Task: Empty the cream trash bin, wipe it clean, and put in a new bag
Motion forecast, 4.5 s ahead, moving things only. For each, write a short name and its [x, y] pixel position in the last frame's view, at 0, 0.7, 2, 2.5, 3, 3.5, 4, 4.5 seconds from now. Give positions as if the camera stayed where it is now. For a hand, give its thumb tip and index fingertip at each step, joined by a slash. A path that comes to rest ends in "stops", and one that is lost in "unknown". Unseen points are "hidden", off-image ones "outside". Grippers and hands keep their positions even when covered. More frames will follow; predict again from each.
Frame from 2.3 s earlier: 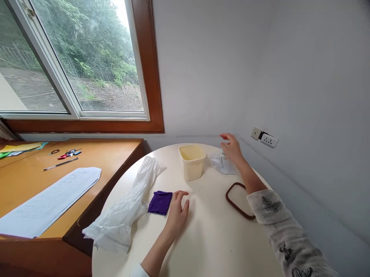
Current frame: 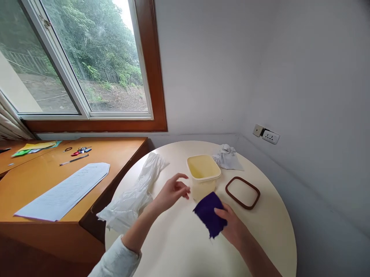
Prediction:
cream plastic trash bin: [203, 176] [206, 176] [206, 198] [205, 197] [209, 203] [208, 188] [204, 190] [202, 194]
purple cloth: [210, 214] [233, 188] [197, 185] [202, 214] [204, 210] [206, 206] [196, 203] hidden
left hand: [190, 188]/[189, 179] [205, 188]/[192, 159] [204, 220]/[187, 180] [203, 217]/[187, 182] [203, 219]/[200, 188] [196, 208]/[196, 169] [198, 199]/[189, 181] [200, 207]/[193, 184]
right hand: [213, 208]/[208, 205] [237, 185]/[235, 181] [201, 207]/[194, 196] [207, 212]/[199, 220] [201, 215]/[199, 217] [213, 226]/[204, 208] [195, 210]/[189, 198] [196, 200]/[193, 199]

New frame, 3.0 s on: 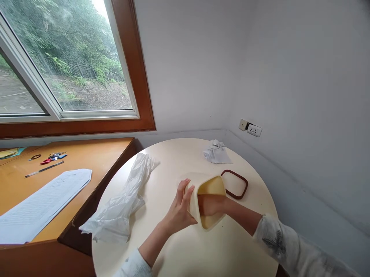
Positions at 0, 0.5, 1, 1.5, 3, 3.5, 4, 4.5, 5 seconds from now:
cream plastic trash bin: [203, 199] [202, 185] [197, 187] [196, 191] [190, 179] [187, 177] [184, 176] [190, 174] [193, 181]
purple cloth: [199, 206] [201, 202] [190, 201] hidden [194, 183] [187, 183] [193, 189] [186, 189] [193, 195]
left hand: [198, 215]/[193, 186] [191, 205]/[189, 166] [192, 196]/[182, 179] [195, 204]/[186, 182] [187, 191]/[177, 175] [181, 192]/[172, 172] [181, 196]/[167, 166] [188, 191]/[170, 173] [189, 192]/[179, 175]
right hand: [196, 212]/[194, 213] [208, 221]/[199, 204] [190, 208]/[184, 196] [190, 197]/[187, 197] [199, 189]/[195, 191] [189, 189]/[190, 193] [200, 190]/[197, 192] [188, 192]/[186, 195] [192, 194]/[194, 201]

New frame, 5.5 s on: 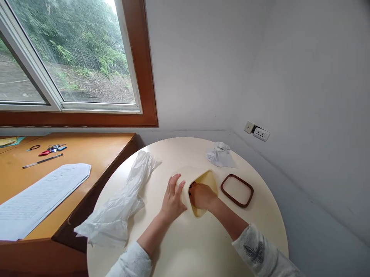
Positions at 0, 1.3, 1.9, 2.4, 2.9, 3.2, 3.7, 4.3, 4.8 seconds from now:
cream plastic trash bin: [197, 190] [186, 180] [182, 180] [179, 179] [178, 175] [177, 174] [177, 173] [180, 171] [179, 169]
purple cloth: [191, 189] [201, 164] [168, 192] [212, 191] [201, 223] [201, 223] [198, 212] [242, 186] [227, 195]
left hand: [190, 197]/[186, 181] [188, 200]/[170, 172] unknown
right hand: [190, 196]/[191, 195] [199, 167]/[199, 158] [171, 191]/[165, 205] [216, 181]/[216, 185] [213, 196]/[210, 194] [218, 201]/[213, 201] [202, 219]/[195, 217] [242, 186]/[241, 181] [232, 202]/[223, 192]

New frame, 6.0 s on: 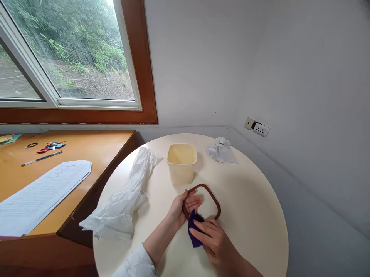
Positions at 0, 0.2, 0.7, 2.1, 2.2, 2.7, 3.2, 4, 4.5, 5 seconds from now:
purple cloth: [195, 229] [204, 231] [210, 233] [202, 231] [203, 230] [197, 229] [223, 193] [248, 197] stops
brown bin rim ring: [202, 205] [201, 209] [200, 214] [191, 211] [192, 210] [193, 208] [195, 211] [199, 209] [251, 188] [250, 199]
left hand: [188, 188]/[195, 191] [187, 189]/[197, 192] [186, 189]/[188, 195] [179, 190]/[172, 201] [178, 189]/[175, 198] [182, 192]/[185, 190] [181, 192]/[184, 193] [183, 190]/[188, 188] [188, 191]/[195, 191] [181, 205]/[185, 205]
right hand: [206, 239]/[190, 231] [212, 236]/[197, 237] [220, 231]/[204, 229] [212, 233]/[198, 236] [213, 232]/[197, 233] [209, 232]/[195, 228] [231, 193]/[223, 185] [219, 197]/[214, 191] [260, 189]/[255, 190] [265, 197]/[265, 197]

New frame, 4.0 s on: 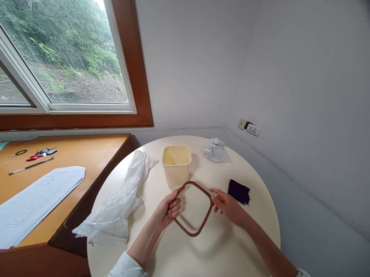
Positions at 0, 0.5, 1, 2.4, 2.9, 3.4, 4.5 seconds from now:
brown bin rim ring: [192, 209] [241, 186] [240, 193] stops
translucent white bin liner: [117, 201] [117, 201] [117, 201] [189, 210] [220, 171] [218, 138] [176, 143]
left hand: [178, 191]/[183, 189] [183, 192]/[190, 191] [175, 206]/[180, 206] [175, 243]/[170, 189] [185, 153]/[187, 136] [189, 158]/[186, 142] [173, 141]/[171, 136]
right hand: [213, 196]/[209, 191] [253, 187]/[248, 188] [258, 194]/[258, 194] [198, 204]/[192, 201] unknown

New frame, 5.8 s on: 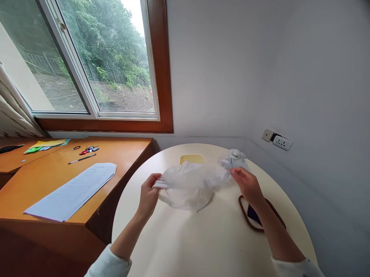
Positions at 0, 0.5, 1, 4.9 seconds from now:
translucent white bin liner: [190, 185] [192, 180] [191, 184] [202, 202]
left hand: [161, 187]/[165, 179] [178, 156]/[180, 159] [176, 174]/[172, 169] [202, 207]/[202, 212]
right hand: [233, 172]/[231, 175] [209, 157]/[209, 157] [212, 170]/[212, 170] [199, 196]/[199, 195]

